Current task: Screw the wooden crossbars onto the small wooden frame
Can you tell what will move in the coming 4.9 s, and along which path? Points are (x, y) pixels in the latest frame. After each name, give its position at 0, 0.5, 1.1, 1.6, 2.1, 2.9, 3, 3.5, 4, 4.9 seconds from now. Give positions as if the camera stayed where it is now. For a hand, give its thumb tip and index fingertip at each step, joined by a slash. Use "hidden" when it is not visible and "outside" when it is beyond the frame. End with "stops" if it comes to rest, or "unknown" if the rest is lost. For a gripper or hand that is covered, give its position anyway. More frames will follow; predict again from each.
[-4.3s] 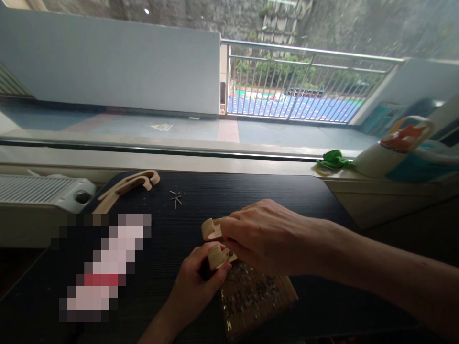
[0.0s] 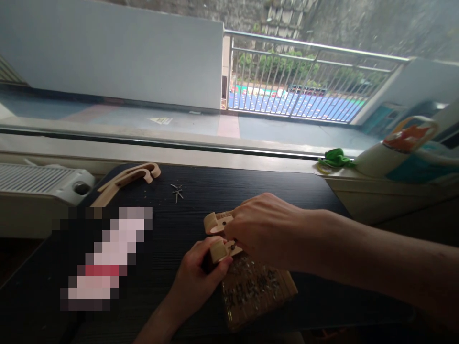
right hand: (248, 243)/(248, 248) (240, 248)/(242, 248) (234, 242)/(231, 236) (248, 253)/(239, 252) (239, 246)/(237, 241) (235, 242)/(235, 235) (247, 247)/(242, 242) (240, 241)/(240, 236) (254, 249)/(248, 251) (245, 258)/(259, 271)

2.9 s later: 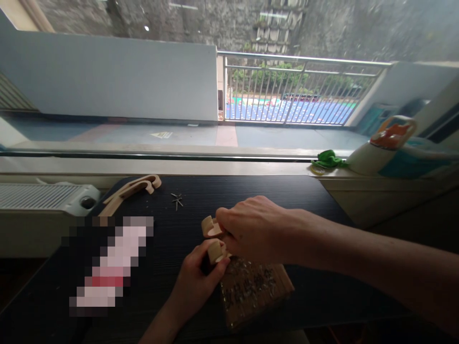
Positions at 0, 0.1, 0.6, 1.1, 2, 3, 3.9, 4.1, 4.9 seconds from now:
left hand: (226, 259)/(225, 249) (227, 259)/(225, 249) (226, 259)/(226, 247) (226, 259)/(224, 248) (223, 262)/(222, 250) (225, 261)/(225, 247) (224, 262)/(226, 249) (224, 261)/(226, 248) (226, 254)/(228, 240)
right hand: (229, 239)/(229, 234) (239, 243)/(236, 240) (234, 238)/(234, 235) (246, 244)/(241, 247) (239, 254)/(251, 264) (239, 252)/(252, 261) (240, 261)/(249, 265) (229, 255)/(232, 250) (230, 244)/(242, 249)

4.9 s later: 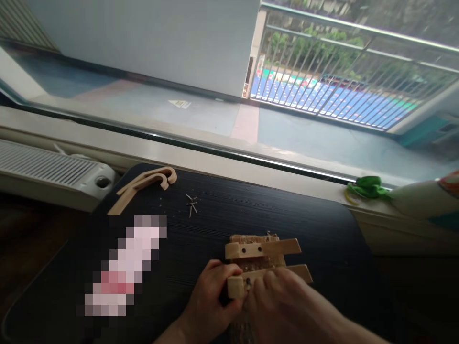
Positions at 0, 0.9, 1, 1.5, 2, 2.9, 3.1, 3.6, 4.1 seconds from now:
left hand: (240, 293)/(244, 277) (235, 299)/(244, 280) (236, 296)/(244, 279) (241, 291)/(245, 273) (237, 292)/(243, 274) (250, 280)/(254, 267) stops
right hand: (252, 302)/(266, 313) (258, 292)/(252, 297) (262, 286)/(261, 293) (263, 291)/(257, 297) (262, 286)/(263, 302) (268, 287)/(268, 297) (274, 266)/(278, 276) unknown

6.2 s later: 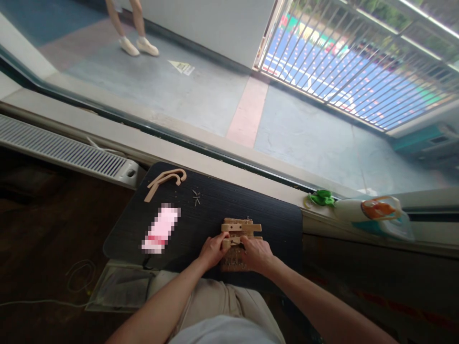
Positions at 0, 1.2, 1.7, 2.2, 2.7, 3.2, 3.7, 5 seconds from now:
right hand: (244, 249)/(243, 246) (238, 250)/(236, 253) (239, 246)/(237, 250) (242, 248)/(239, 243) (246, 247)/(244, 248) (242, 246)/(242, 249) (238, 248)/(235, 252) (240, 244)/(240, 245)

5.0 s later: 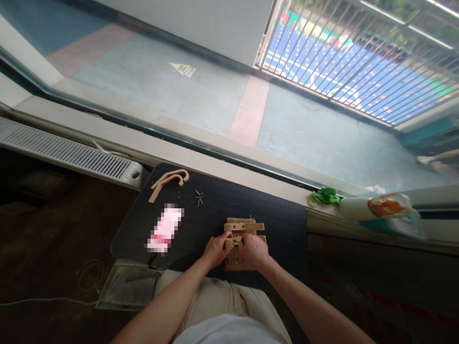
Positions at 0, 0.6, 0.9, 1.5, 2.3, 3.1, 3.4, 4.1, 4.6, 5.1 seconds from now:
right hand: (243, 242)/(243, 244) (237, 247)/(236, 248) (239, 242)/(242, 243) (241, 244)/(238, 246) (240, 247)/(237, 249) (238, 247)/(235, 247) (244, 245)/(243, 247) (239, 249)/(237, 251) (239, 245)/(236, 241) (237, 246)/(233, 249)

